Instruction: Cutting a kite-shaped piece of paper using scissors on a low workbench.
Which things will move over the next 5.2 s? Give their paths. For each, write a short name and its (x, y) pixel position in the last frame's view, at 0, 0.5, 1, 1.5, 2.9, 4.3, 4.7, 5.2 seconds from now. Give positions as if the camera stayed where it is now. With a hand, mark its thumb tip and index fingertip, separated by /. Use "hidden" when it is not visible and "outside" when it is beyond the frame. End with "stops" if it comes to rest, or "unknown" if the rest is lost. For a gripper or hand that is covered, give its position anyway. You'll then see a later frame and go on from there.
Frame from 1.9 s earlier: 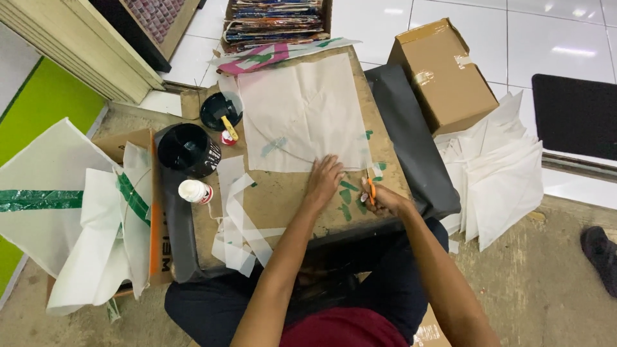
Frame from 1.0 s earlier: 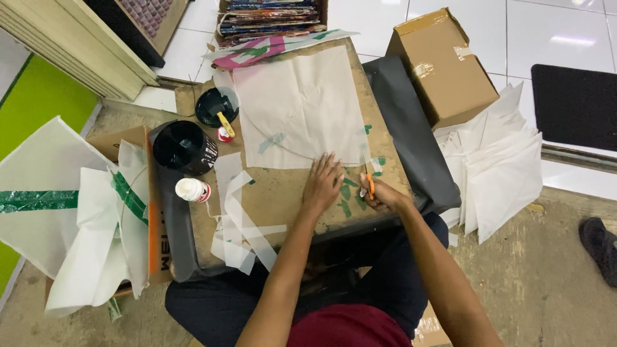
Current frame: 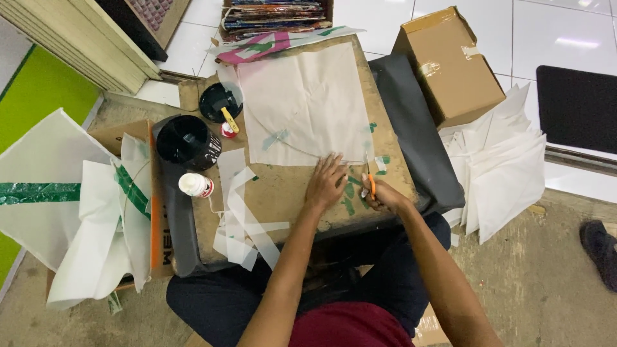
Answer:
orange-handled scissors: (370, 181) (370, 181) (371, 181) (371, 181) (369, 176) (366, 173) stops

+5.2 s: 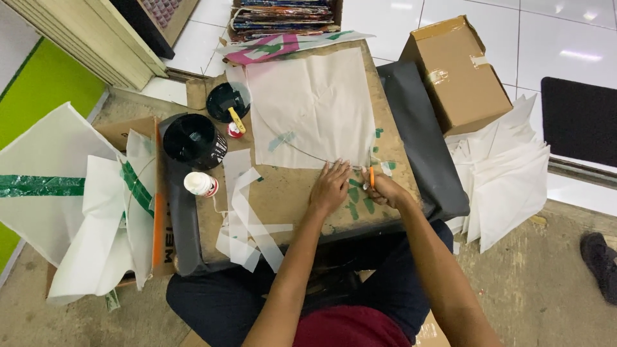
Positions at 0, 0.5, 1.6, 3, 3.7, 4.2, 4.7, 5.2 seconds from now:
orange-handled scissors: (371, 174) (371, 174) (383, 178) (380, 171) (377, 170) (379, 170) (373, 171) (372, 169)
right hand: (360, 181)/(366, 186) (359, 177)/(364, 184) (371, 171)/(376, 188) (367, 171)/(376, 187) (365, 162)/(375, 182) (374, 152)/(381, 184) (363, 178)/(370, 185) (363, 171)/(366, 181)

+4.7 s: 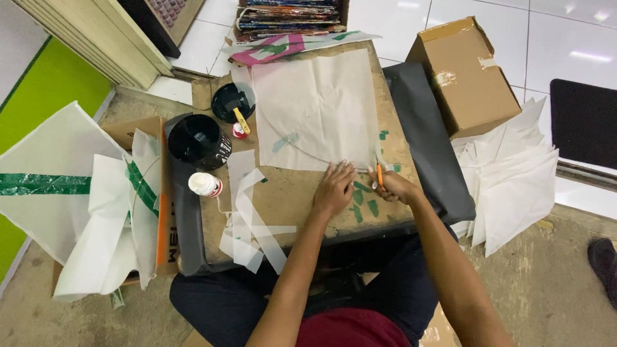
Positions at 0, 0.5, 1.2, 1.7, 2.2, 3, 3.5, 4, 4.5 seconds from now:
orange-handled scissors: (378, 173) (377, 172) (379, 170) (380, 169) (378, 167) (377, 165) (377, 161) (377, 158) (376, 155)
right hand: (367, 180)/(374, 188) (367, 173)/(371, 183) (367, 170)/(374, 182) (368, 166)/(375, 179) (367, 171)/(373, 179) (365, 164)/(374, 178) (365, 163)/(374, 175) (365, 161)/(372, 170) (365, 154)/(373, 169)

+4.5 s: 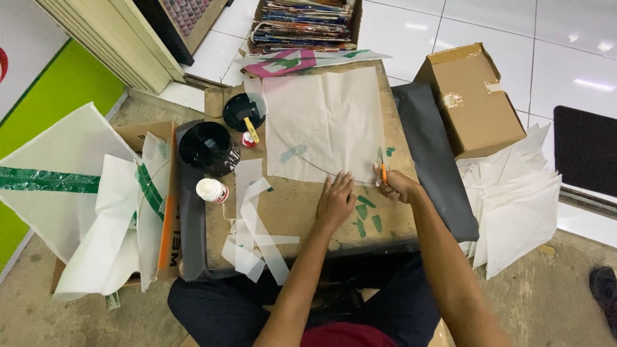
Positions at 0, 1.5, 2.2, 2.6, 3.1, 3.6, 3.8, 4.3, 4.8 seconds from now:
orange-handled scissors: (383, 171) (381, 164) (380, 158) (380, 157) (380, 152) (380, 149) stops
left hand: (352, 192)/(355, 179) (351, 192)/(355, 178) (351, 191)/(355, 178) (351, 191)/(354, 177) (351, 190)/(355, 178) (351, 189)/(356, 177) (341, 179)/(342, 166) (350, 149)/(347, 137) (351, 149)/(347, 138)
right hand: (371, 169)/(378, 185) (368, 159)/(377, 177) (369, 151)/(375, 169) (368, 154)/(377, 167) (368, 148)/(376, 163) (368, 145)/(376, 162) (368, 144)/(377, 160) stops

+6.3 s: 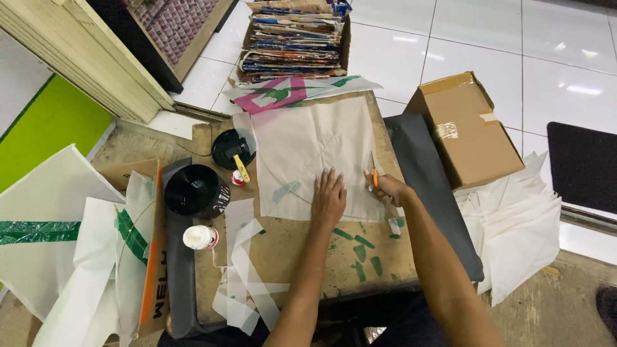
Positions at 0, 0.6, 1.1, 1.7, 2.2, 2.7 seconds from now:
orange-handled scissors: (375, 175) (373, 171) (372, 168) (370, 165) (370, 160) (370, 158)
right hand: (363, 175)/(371, 188) (361, 171)/(370, 184) (360, 166)/(369, 181) (360, 165)/(370, 177) (359, 159)/(368, 172) (359, 155)/(367, 168)

